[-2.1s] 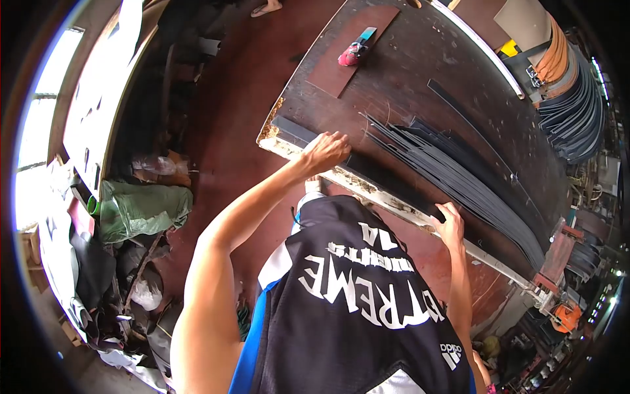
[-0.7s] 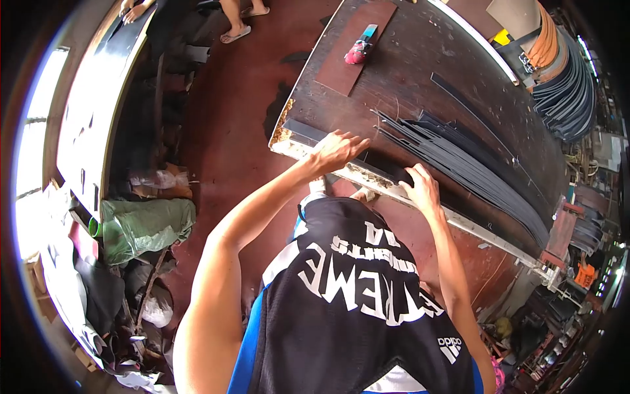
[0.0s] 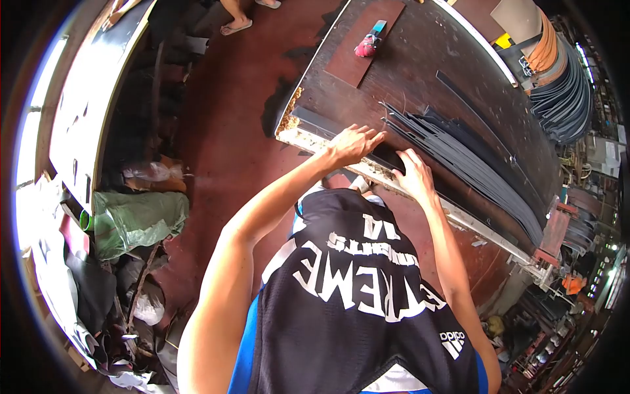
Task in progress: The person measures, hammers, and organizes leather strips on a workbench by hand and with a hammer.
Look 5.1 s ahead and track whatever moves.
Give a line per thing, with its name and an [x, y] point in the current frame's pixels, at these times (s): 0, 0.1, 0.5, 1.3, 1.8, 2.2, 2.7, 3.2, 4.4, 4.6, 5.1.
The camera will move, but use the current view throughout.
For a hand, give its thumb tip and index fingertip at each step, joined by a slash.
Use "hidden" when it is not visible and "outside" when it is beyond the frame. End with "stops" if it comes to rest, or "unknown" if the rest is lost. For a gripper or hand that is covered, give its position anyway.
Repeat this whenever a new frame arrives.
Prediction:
stack of wide black leather strips: [389, 158] [390, 157] [392, 159] [401, 175] [410, 181] [411, 178] [410, 174] [406, 168] [435, 210] [446, 217] [452, 206]
left hand: [369, 147]/[383, 131] [369, 146]/[383, 130] [366, 145]/[384, 128] [383, 180]/[385, 174] [396, 182]/[400, 172] [397, 180]/[401, 166] [396, 181]/[401, 174] [393, 183]/[401, 171] [320, 165]/[321, 147] [317, 156]/[326, 138] [385, 94]/[390, 64]
right hand: [397, 171]/[401, 154] [400, 173]/[404, 155] [406, 175]/[410, 160] [407, 172]/[410, 161] [408, 170]/[410, 161] [409, 169]/[410, 159] [409, 168]/[410, 160] [408, 173]/[412, 158] [428, 209]/[430, 203] [438, 215]/[447, 207] [437, 212]/[447, 206]

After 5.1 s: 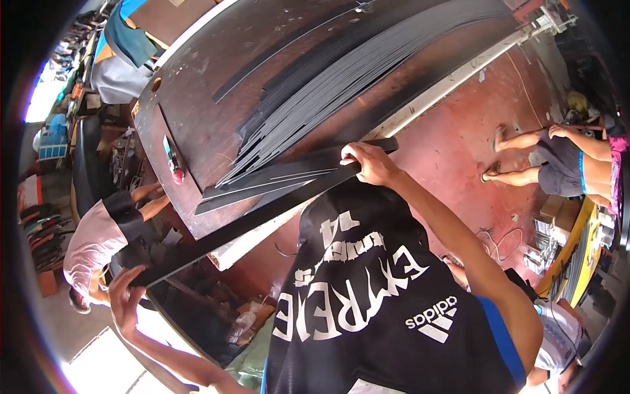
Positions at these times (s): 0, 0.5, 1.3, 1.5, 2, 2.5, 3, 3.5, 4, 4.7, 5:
stack of wide black leather strips: [325, 177] [342, 163] [340, 165] [342, 157] [282, 182] [341, 166] [335, 165] [328, 167] [312, 172] [378, 146] [424, 123]
single long black leather strip: hidden hidden [365, 178] [408, 173] [407, 116] [408, 109] [397, 109] [291, 66] [323, 23] stops
left hand: [150, 288]/[140, 264] [330, 174]/[338, 148] [326, 181]/[331, 151] [327, 182]/[330, 151] [328, 180]/[324, 149] [325, 181]/[322, 146] [320, 166]/[313, 138] [262, 88]/[258, 84] [352, 181]/[349, 154] [380, 185]/[364, 125] [381, 147]/[376, 108]
right hand: [357, 167]/[351, 156] [355, 163]/[351, 151] [397, 178]/[392, 162] [470, 177]/[467, 163] [523, 27]/[510, 3] [382, 165]/[389, 151] [359, 177]/[352, 150] [365, 168]/[349, 148] [367, 166]/[351, 144] [389, 159]/[380, 123] [426, 158]/[421, 80]

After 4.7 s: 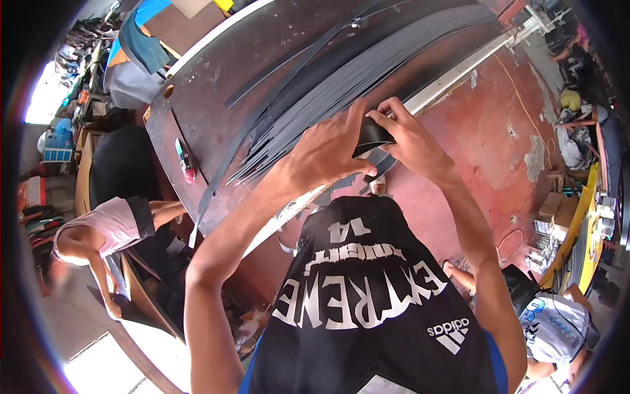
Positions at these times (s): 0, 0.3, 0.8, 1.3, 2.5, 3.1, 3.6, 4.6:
stack of wide black leather strips: [372, 133] [408, 102] [482, 99] [544, 257] [586, 213] [615, 223] [538, 198] [390, 99]
left hand: [375, 163]/[360, 116] [371, 120]/[366, 92] [431, 115]/[438, 74] [483, 258]/[447, 206] [549, 193]/[560, 175] unknown
right hand: [383, 146]/[373, 116] [408, 130]/[399, 72] [459, 142]/[439, 99] [472, 225]/[473, 198] [543, 227]/[546, 180] [474, 195]/[471, 172] [474, 186]/[470, 169] [473, 53]/[462, 42]

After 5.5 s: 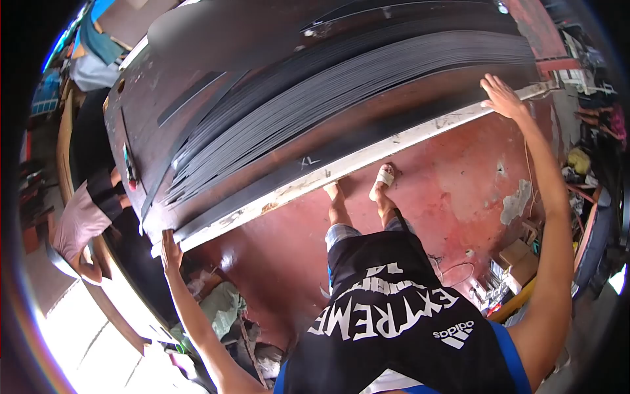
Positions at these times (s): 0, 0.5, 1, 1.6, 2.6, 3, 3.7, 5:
stack of wide black leather strips: [330, 153] [372, 134] [466, 103] [424, 91] [533, 109] [533, 109] [533, 109] [528, 107]
left hand: [176, 243]/[169, 228] [174, 236]/[173, 226] [378, 141]/[377, 114] [388, 135]/[387, 116] [511, 97]/[512, 79] [517, 86]/[522, 74] [512, 89]/[519, 71] [523, 84]/[525, 79]
right hand: [487, 104]/[483, 81] [482, 100]/[478, 89] [479, 87]/[482, 86] [497, 85]/[504, 94] [525, 122]/[527, 117] [491, 162]/[492, 160] [481, 165]/[482, 162] [474, 165]/[475, 162]

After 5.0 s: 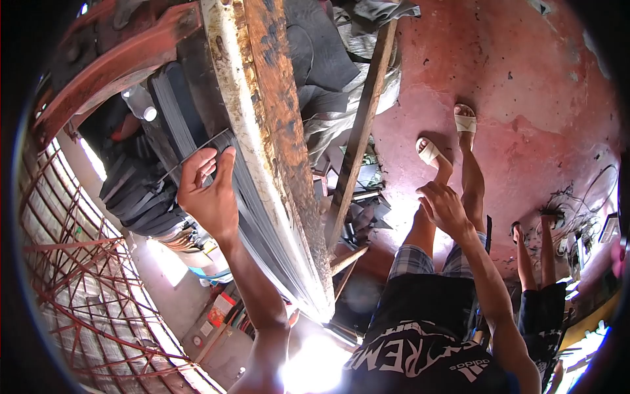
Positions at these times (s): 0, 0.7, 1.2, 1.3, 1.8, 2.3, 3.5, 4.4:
stack of wide black leather strips: [258, 225] [256, 263] [274, 277] [283, 280] [300, 295] [310, 270] [315, 296] [315, 301]
left hand: [229, 150]/[215, 153] [243, 225]/[227, 221] [258, 217]/[249, 208] [261, 213]/[249, 201] [295, 295]/[273, 288] [310, 288]/[308, 285] [317, 302]/[314, 299] [319, 311]/[316, 308]
right hand: [421, 200]/[421, 192] [263, 221]/[240, 224] [250, 197]/[233, 203] [249, 200]/[230, 207] [248, 208]/[229, 216] [251, 184]/[232, 183] [287, 309]/[277, 305] [313, 307]/[306, 304]

